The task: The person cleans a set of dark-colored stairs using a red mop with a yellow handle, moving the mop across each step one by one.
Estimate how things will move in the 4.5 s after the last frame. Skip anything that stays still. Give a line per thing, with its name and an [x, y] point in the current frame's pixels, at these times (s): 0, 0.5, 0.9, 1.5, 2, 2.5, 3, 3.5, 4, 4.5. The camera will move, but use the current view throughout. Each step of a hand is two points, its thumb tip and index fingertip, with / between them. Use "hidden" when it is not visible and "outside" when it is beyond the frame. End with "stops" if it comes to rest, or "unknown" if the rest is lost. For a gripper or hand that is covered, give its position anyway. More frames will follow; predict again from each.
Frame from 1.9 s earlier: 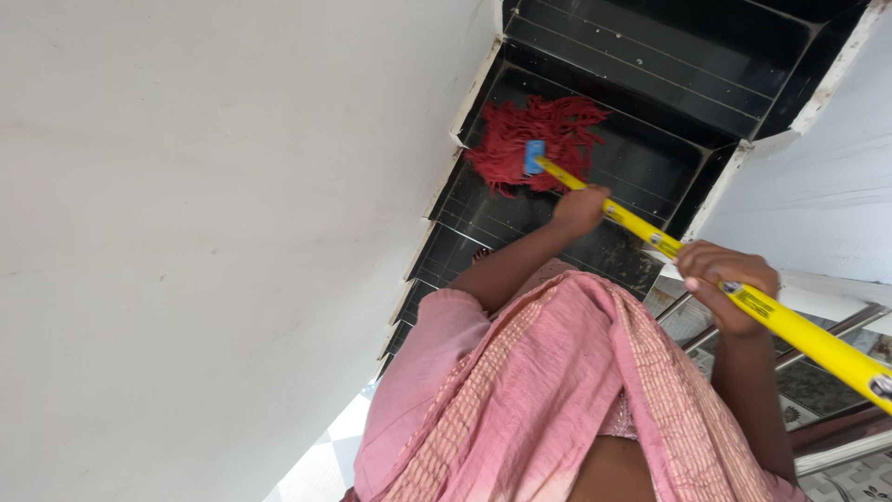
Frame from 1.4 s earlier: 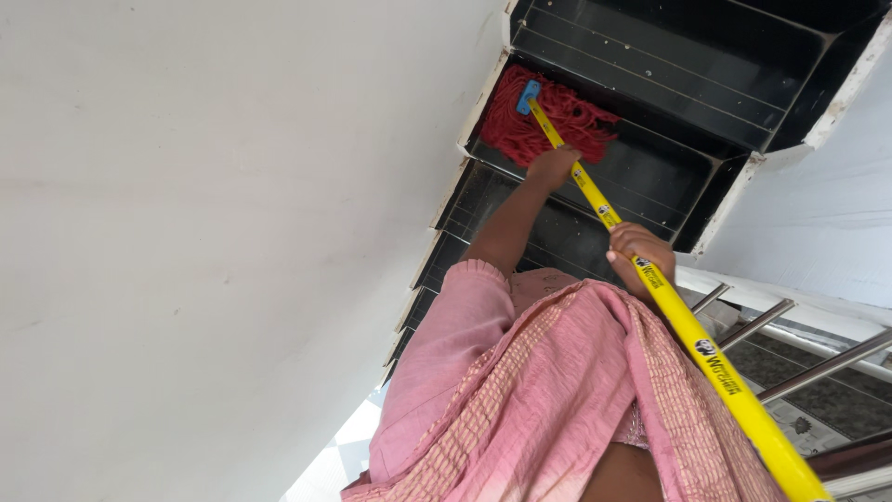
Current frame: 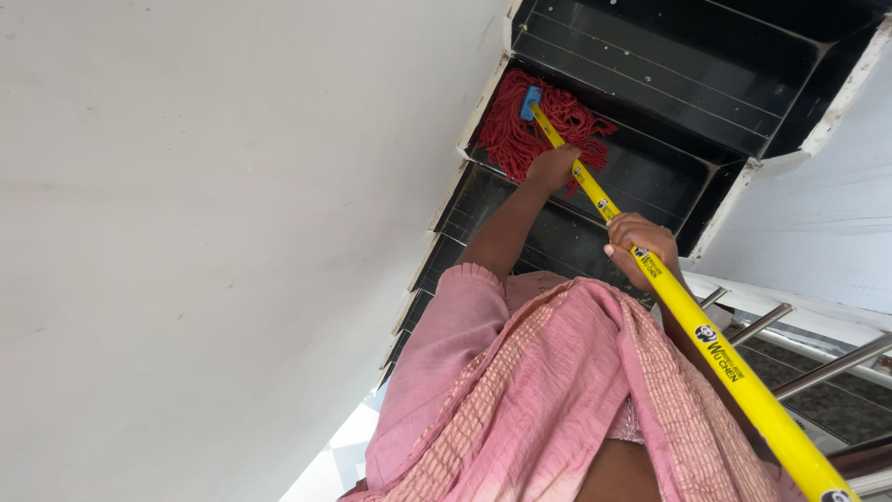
red string mop with yellow handle: [588, 184] [609, 225] [642, 232] [593, 187] [659, 245] [595, 191] [588, 208] [637, 227] [582, 204] [643, 241]
left hand: [574, 168]/[577, 158] [586, 218]/[585, 210] [630, 226]/[633, 216] [572, 177]/[573, 165] [640, 241]/[642, 230] [576, 176]/[581, 167] [567, 199]/[567, 184] [620, 221]/[623, 208] [567, 189]/[568, 176] [619, 234]/[623, 220]
right hand: [604, 246]/[623, 257] [676, 287]/[700, 306] [653, 296]/[670, 314] [625, 245]/[650, 260] [716, 312]/[738, 336] [616, 250]/[631, 265] [624, 265]/[644, 280] [670, 283]/[683, 304] [599, 263]/[621, 272] [683, 302]/[703, 325]

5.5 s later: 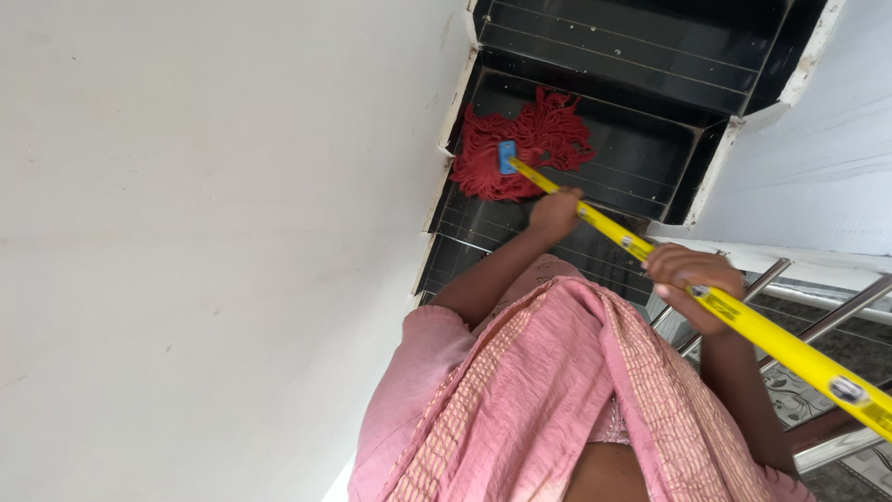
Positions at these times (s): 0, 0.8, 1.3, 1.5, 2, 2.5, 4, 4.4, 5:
red string mop with yellow handle: [599, 222] [564, 192] [638, 242] [635, 229] [566, 202] [606, 262] [586, 234] [601, 233] [687, 290]
left hand: [578, 215]/[578, 202] [543, 181]/[547, 165] [616, 233]/[615, 222] [616, 214]/[618, 205] [539, 186]/[545, 172] [582, 245]/[583, 233] [561, 214]/[565, 201] [576, 209]/[584, 194] [664, 258]/[668, 250]
right hand: [656, 288]/[674, 302] [587, 254]/[609, 262] [700, 308]/[713, 332] [665, 293]/[683, 314] [593, 267]/[613, 277] [646, 352]/[667, 366] [622, 317]/[637, 331] [625, 308]/[635, 322] [722, 370]/[716, 390]

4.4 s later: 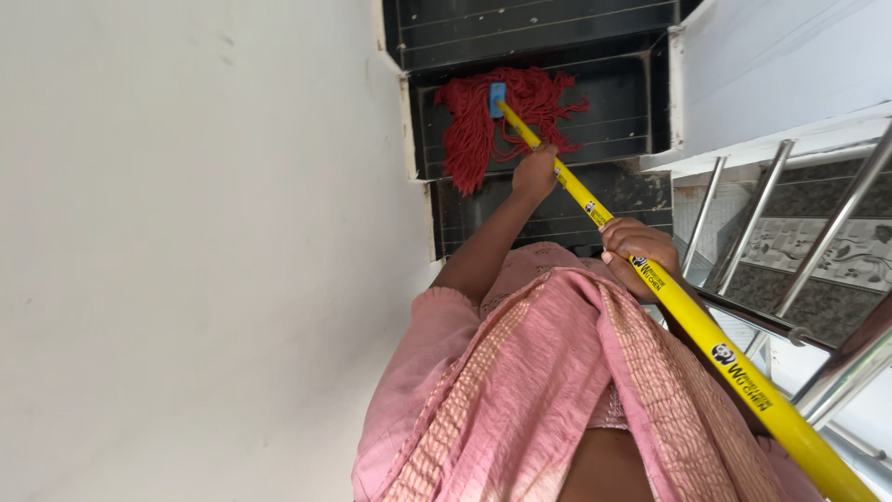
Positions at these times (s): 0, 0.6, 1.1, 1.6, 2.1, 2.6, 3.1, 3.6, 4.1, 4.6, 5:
red string mop with yellow handle: [573, 185] [684, 209] [618, 230] [636, 199] [675, 202] [610, 232] [663, 184] [684, 215] [592, 221] [661, 193] [693, 183]
left hand: [552, 170]/[554, 153] [662, 185]/[664, 175] [592, 218]/[594, 208] [612, 185]/[617, 172] [654, 185]/[659, 174] [585, 213]/[584, 208] [635, 163]/[638, 150] [657, 193]/[658, 187] [565, 207]/[563, 198] [634, 177]/[635, 166] [665, 156]/[667, 148]
right hand: [604, 252]/[618, 262] [728, 280]/[729, 302] [659, 306]/[683, 323] [660, 279]/[686, 289] [683, 269]/[702, 286] [661, 315]/[693, 326] [696, 248]/[701, 266] [720, 272]/[729, 298] [634, 296]/[663, 307] [688, 267]/[715, 285] [728, 240]/[734, 261]

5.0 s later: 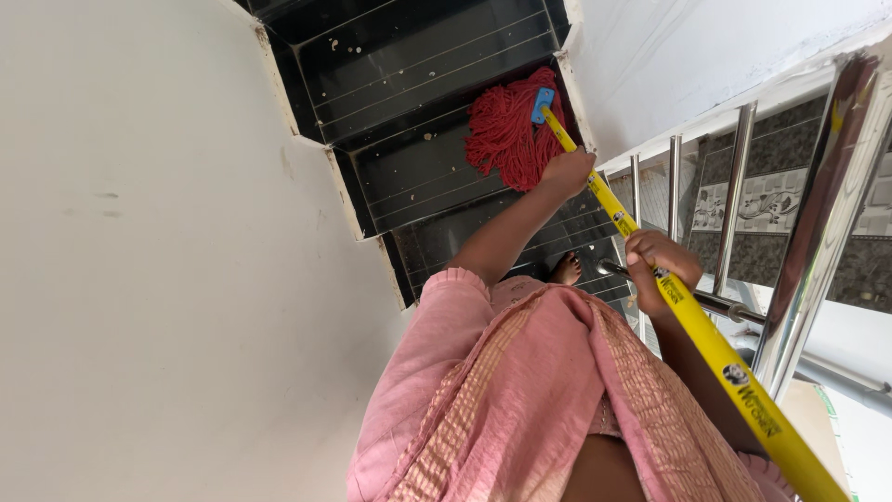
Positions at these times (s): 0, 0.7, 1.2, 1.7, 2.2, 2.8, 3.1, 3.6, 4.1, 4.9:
red string mop with yellow handle: [606, 198] [561, 256] [565, 228] [597, 209] [559, 228] [604, 203] [595, 244] [545, 240] [603, 193] [543, 236]
left hand: [586, 174]/[586, 166] [540, 241]/[537, 234] [547, 219]/[542, 206] [580, 186]/[583, 177] [545, 212]/[545, 199] [580, 182]/[581, 178] [574, 230]/[574, 223] [528, 232]/[521, 221] [583, 172]/[585, 165] [522, 223]/[520, 215]
right hand: [632, 253]/[643, 271] [595, 332]/[625, 343] [596, 300]/[623, 307] [610, 267]/[625, 288] [575, 305]/[602, 309] [633, 243]/[641, 254] [628, 313]/[650, 328] [593, 309]/[620, 316] [635, 239]/[648, 244] [589, 302]/[612, 308]

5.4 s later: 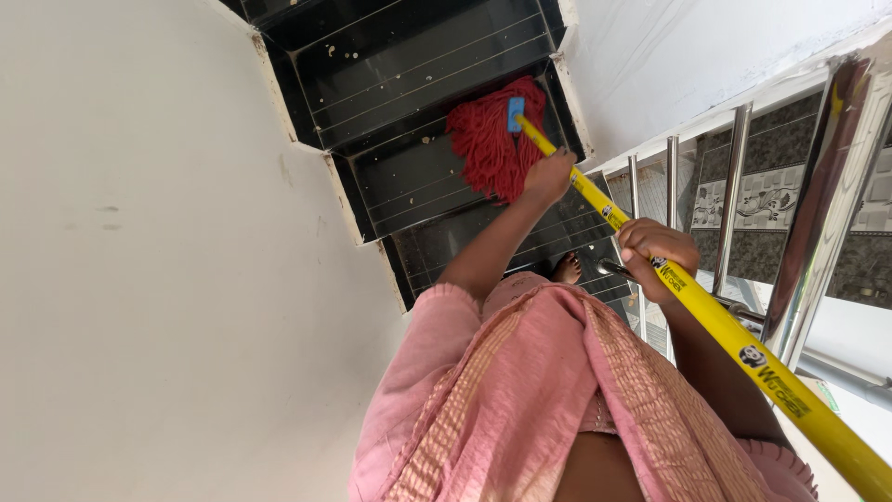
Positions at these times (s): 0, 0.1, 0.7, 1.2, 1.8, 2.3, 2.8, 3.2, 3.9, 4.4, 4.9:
red string mop with yellow handle: [591, 192] [602, 188] [606, 229] [575, 228] [612, 190] [595, 233] [559, 229] [610, 196] [579, 237] [586, 219] [618, 207]
left hand: [569, 174]/[569, 166] [576, 166]/[579, 158] [581, 213]/[581, 205] [553, 219]/[546, 208] [592, 171]/[596, 163] [571, 220]/[572, 211] [536, 217]/[532, 208] [592, 175]/[597, 165] [555, 220]/[554, 211] [563, 205]/[563, 193] [594, 186]/[597, 181]
right hand: [618, 255]/[635, 271] [633, 242]/[640, 255] [643, 291]/[664, 311] [630, 299]/[661, 306] [640, 241]/[657, 259] [641, 310]/[663, 323] [609, 301]/[640, 305] [621, 264]/[635, 279] [623, 314]/[646, 325] [621, 295]/[645, 305] [652, 259]/[660, 279]

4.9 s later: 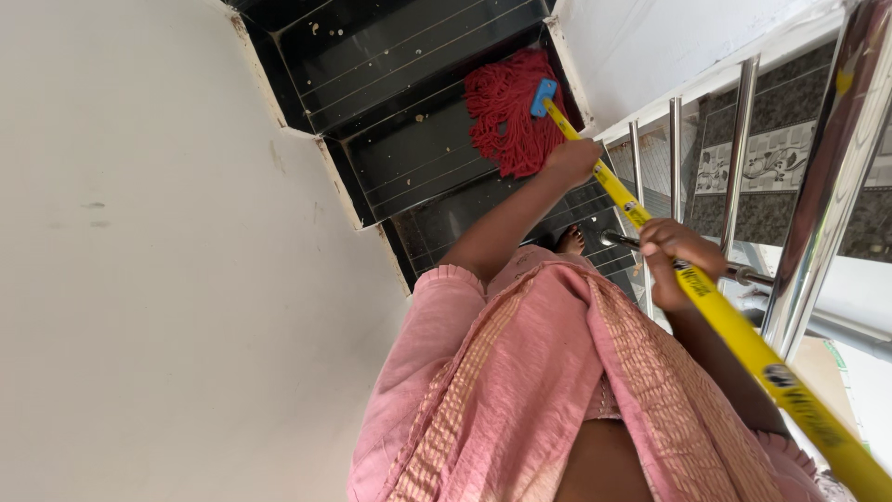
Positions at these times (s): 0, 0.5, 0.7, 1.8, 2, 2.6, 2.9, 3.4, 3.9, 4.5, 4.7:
red string mop with yellow handle: [613, 187] [569, 223] [559, 228] [634, 231] [600, 235] [557, 214] [598, 185] [637, 209] [562, 231] [591, 185] [607, 176]
left hand: [590, 166]/[593, 160] [547, 205]/[545, 201] [531, 214]/[530, 207] [610, 214]/[608, 202] [577, 221]/[576, 207] [532, 201]/[528, 194] [572, 164]/[572, 155] [609, 186]/[612, 181] [538, 215]/[536, 207] [568, 164]/[569, 155] [583, 150]/[585, 145]
right hand: [647, 240]/[656, 261] [615, 293]/[637, 305] [613, 290]/[636, 302] [671, 293]/[692, 315] [643, 307]/[669, 321] [612, 270]/[634, 283] [646, 233]/[656, 243] [692, 257]/[714, 260] [616, 298]/[634, 310] [620, 250]/[635, 268] [651, 229]/[668, 235]

